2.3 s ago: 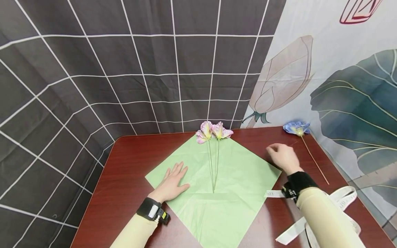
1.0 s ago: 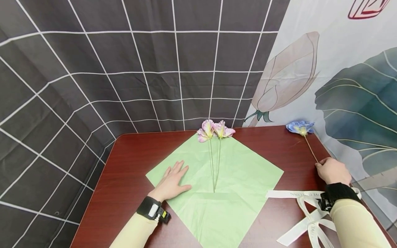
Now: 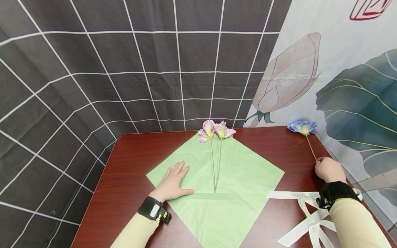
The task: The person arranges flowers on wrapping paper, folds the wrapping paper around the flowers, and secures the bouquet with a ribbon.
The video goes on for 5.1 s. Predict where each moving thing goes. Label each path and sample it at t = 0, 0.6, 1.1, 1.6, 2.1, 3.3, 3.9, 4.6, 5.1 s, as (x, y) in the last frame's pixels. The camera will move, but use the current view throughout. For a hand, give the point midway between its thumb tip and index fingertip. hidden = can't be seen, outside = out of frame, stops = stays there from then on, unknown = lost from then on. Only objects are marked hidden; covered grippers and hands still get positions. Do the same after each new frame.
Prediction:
blue artificial flower: (306, 136) (306, 130) (289, 125) (256, 122) (221, 137) (219, 136) (216, 135) (220, 135) (217, 136)
right hand: (323, 162) (306, 152) (280, 150) (250, 157) (220, 172) (219, 162) (219, 162) (220, 159) (219, 164)

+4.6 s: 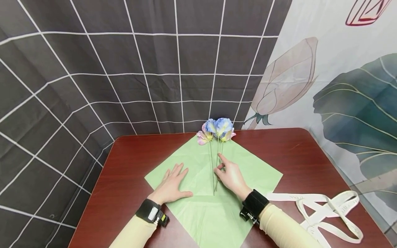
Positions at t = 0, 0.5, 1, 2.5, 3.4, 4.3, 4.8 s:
green wrapping paper: (214, 184) (214, 184) (214, 184) (214, 184) (214, 184) (215, 178) (214, 176)
right hand: (219, 161) (218, 165) (218, 162) (248, 219) (257, 223) (252, 200) (252, 193)

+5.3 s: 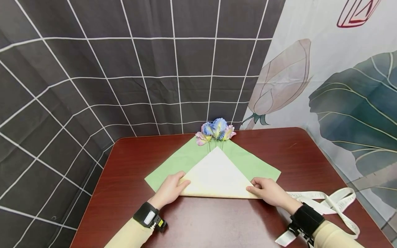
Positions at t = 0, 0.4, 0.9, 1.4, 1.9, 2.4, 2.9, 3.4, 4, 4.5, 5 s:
left hand: (190, 183) (190, 179) (190, 178) (189, 181) (189, 177) (189, 174) (210, 176) (216, 186) unknown
right hand: (253, 191) (252, 188) (250, 187) (250, 186) (250, 182) (249, 179) (249, 180) (249, 180) (234, 180) (218, 201) (218, 202)

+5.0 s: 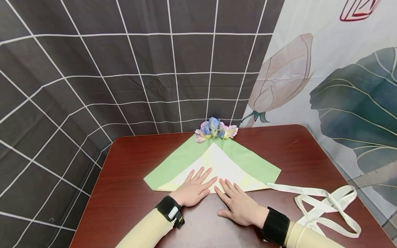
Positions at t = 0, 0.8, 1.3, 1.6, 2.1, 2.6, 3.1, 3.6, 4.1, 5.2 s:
left hand: (216, 186) (203, 187) (187, 189) (183, 190) (182, 191) (182, 198) (182, 197) (177, 193) (178, 175) (180, 196)
right hand: (218, 202) (224, 201) (227, 201) (233, 201) (239, 202) (236, 198) (217, 195) (212, 200) unknown

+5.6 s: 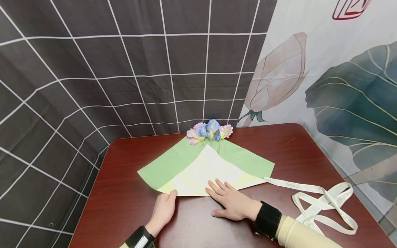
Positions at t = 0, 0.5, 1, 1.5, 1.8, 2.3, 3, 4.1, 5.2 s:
green wrapping paper: (208, 169) (210, 167) (224, 163) stops
left hand: (174, 198) (186, 192) (215, 170) (223, 171) (219, 167) (217, 168) (221, 184) (221, 184) unknown

